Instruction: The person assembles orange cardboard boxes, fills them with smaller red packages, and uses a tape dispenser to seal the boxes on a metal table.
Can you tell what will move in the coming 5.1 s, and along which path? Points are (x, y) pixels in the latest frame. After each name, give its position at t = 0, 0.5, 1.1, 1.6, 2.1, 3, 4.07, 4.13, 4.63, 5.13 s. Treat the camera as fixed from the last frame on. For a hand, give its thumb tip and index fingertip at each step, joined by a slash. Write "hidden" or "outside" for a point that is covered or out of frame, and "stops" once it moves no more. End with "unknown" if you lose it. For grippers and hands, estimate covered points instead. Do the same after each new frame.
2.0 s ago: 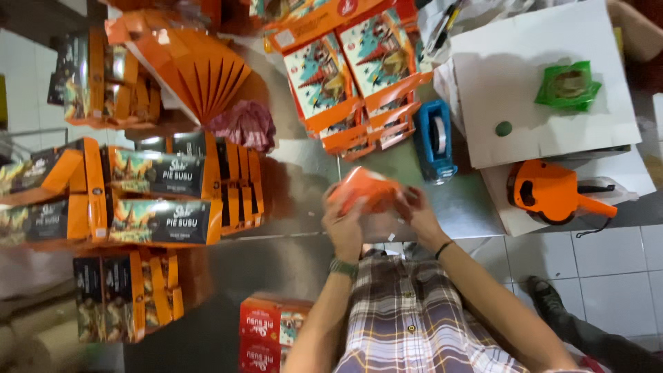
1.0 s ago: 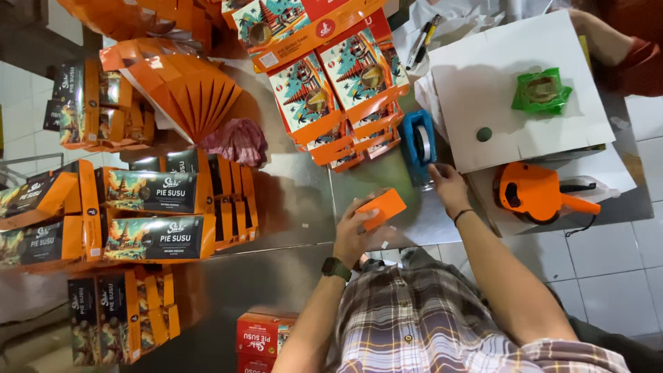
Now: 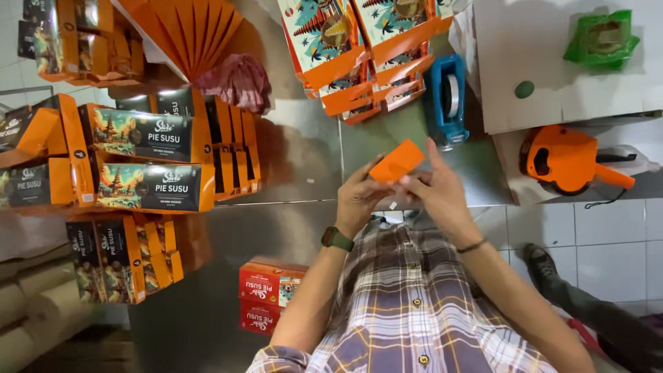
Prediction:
red and orange Pie Susu box: (397, 166) (397, 167) (293, 216) (258, 304) (251, 304) (245, 250) (247, 245) (248, 250) (254, 250) (262, 250)
red and orange Pie Susu box: outside outside outside outside outside outside outside outside outside (494, 95)
left hand: (397, 191)/(393, 183) (397, 193)/(393, 184) (316, 224)/(278, 221) (275, 311)/(239, 301) (271, 313)/(230, 326) (297, 246)/(281, 251) (266, 245)/(231, 239) (269, 246)/(232, 240) outside (364, 120)/(393, 103)
right hand: (407, 179)/(431, 139) (405, 167)/(403, 158) (330, 237)/(319, 206) (375, 215)/(370, 208) (395, 189)/(389, 181) (391, 214)/(384, 204) (395, 202)/(390, 195) (392, 201)/(387, 194) (409, 198)/(404, 191) (423, 197)/(411, 180)

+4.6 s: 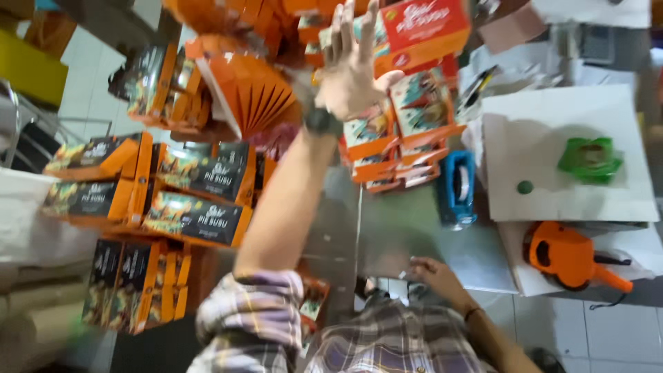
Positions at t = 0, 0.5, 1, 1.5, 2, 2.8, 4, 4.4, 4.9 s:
red and orange Pie Susu box: (406, 35) (439, 188) (403, 247) (399, 241) (405, 235) (404, 238) (424, 250) (421, 236) (415, 233)
left hand: (399, 77)/(372, 11) (394, 189)/(415, 180) (397, 260)/(393, 233) (404, 250)/(406, 243) (401, 251)/(409, 239) (399, 251)/(392, 249) (406, 258)/(388, 220) (421, 247)/(426, 234) (417, 242)/(419, 229)
right hand: (418, 270)/(412, 263) (432, 264)/(422, 248) (424, 269)/(422, 255) (464, 211)/(464, 215) (455, 241)/(457, 243) (410, 248)/(424, 254) (436, 248)/(447, 227) (477, 209)/(481, 208) (464, 224)/(464, 232)

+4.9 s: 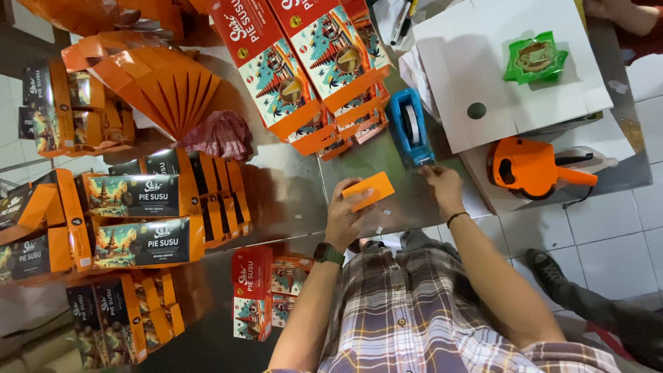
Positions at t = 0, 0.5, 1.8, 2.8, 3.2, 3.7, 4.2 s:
red and orange Pie Susu box: (368, 194) (370, 194) (378, 196) (371, 197) (374, 198) (361, 214) (295, 271)
left hand: (373, 202)/(371, 189) (378, 203)/(376, 190) (377, 215)/(373, 192) (369, 216)/(366, 205) (373, 221)/(370, 218) (369, 254)/(358, 231) (320, 293)/(283, 269)
right hand: (423, 165)/(427, 172) (389, 198)/(402, 167) (417, 170)/(412, 166) (402, 202)/(403, 188) (367, 205)/(388, 179) (377, 204)/(373, 208) (353, 242)/(345, 225)

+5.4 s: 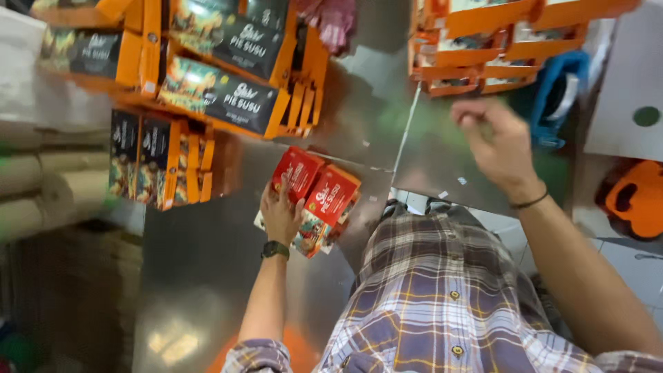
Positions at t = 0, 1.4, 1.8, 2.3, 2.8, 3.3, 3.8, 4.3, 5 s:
red and orange Pie Susu box: hidden (481, 148) (479, 145) (478, 140) (480, 138) (479, 136) (549, 148) (529, 139) (525, 143)
left hand: (301, 199)/(284, 177) (446, 165)/(452, 153) (455, 163)/(460, 158) (455, 159)/(462, 152) (452, 159)/(448, 158) (445, 158)/(442, 151) (513, 167)/(522, 132) (497, 159)/(504, 137) (502, 160)/(511, 138)
right hand: (468, 117)/(458, 111) (579, 133)/(570, 133) (550, 153)/(545, 157) (529, 174)/(534, 177) (462, 153)/(478, 163) (462, 152)/(475, 156) (549, 158)/(552, 141) (549, 135)/(547, 141) (550, 162)/(540, 176)

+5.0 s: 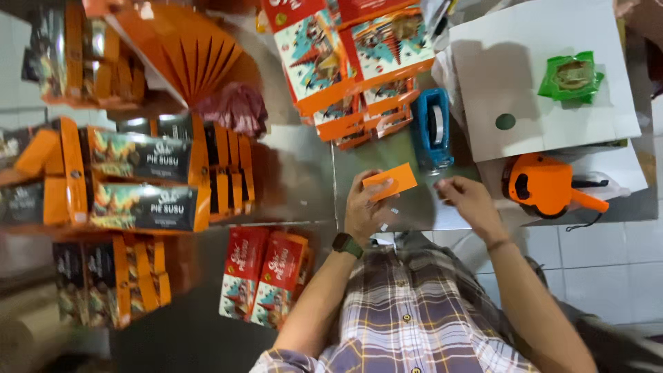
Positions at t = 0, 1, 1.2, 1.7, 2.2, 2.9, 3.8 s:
red and orange Pie Susu box: (388, 184) (385, 184) (411, 174) (395, 187) (388, 185) (395, 190) (289, 260)
left hand: (397, 194)/(392, 176) (339, 189)/(322, 180) (357, 202)/(341, 187) (396, 201)/(396, 190) (386, 197)/(386, 188) (392, 210)/(390, 209) (261, 261)/(256, 259)
right hand: (439, 181)/(439, 193) (421, 179)/(434, 178) (429, 177)/(441, 158) (455, 155)/(458, 151) (440, 167)/(445, 171) (389, 193)/(412, 175) (299, 251)/(293, 226)

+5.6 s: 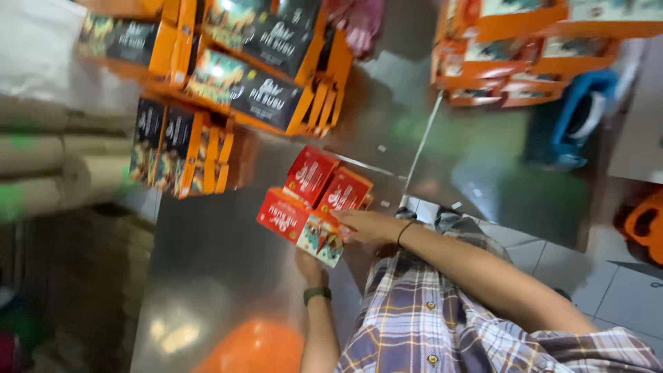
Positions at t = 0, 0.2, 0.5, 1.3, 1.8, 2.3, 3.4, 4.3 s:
red and orange Pie Susu box: outside outside outside (524, 186) (477, 168) (491, 161) (489, 156) (530, 176)
left hand: (305, 240)/(310, 242) (271, 245)/(268, 244) (513, 39)/outside (472, 202)/(486, 189) (468, 180)/(476, 157) (481, 173)/(486, 164) (465, 171)/(462, 168) (515, 177)/(525, 157)
right hand: (344, 238)/(332, 214) (393, 208)/(386, 198) (459, 207)/(454, 218) (531, 210)/(543, 165) (571, 173)/(583, 171) (570, 164)/(565, 171) (483, 160)/(488, 168) (557, 175)/(560, 169)

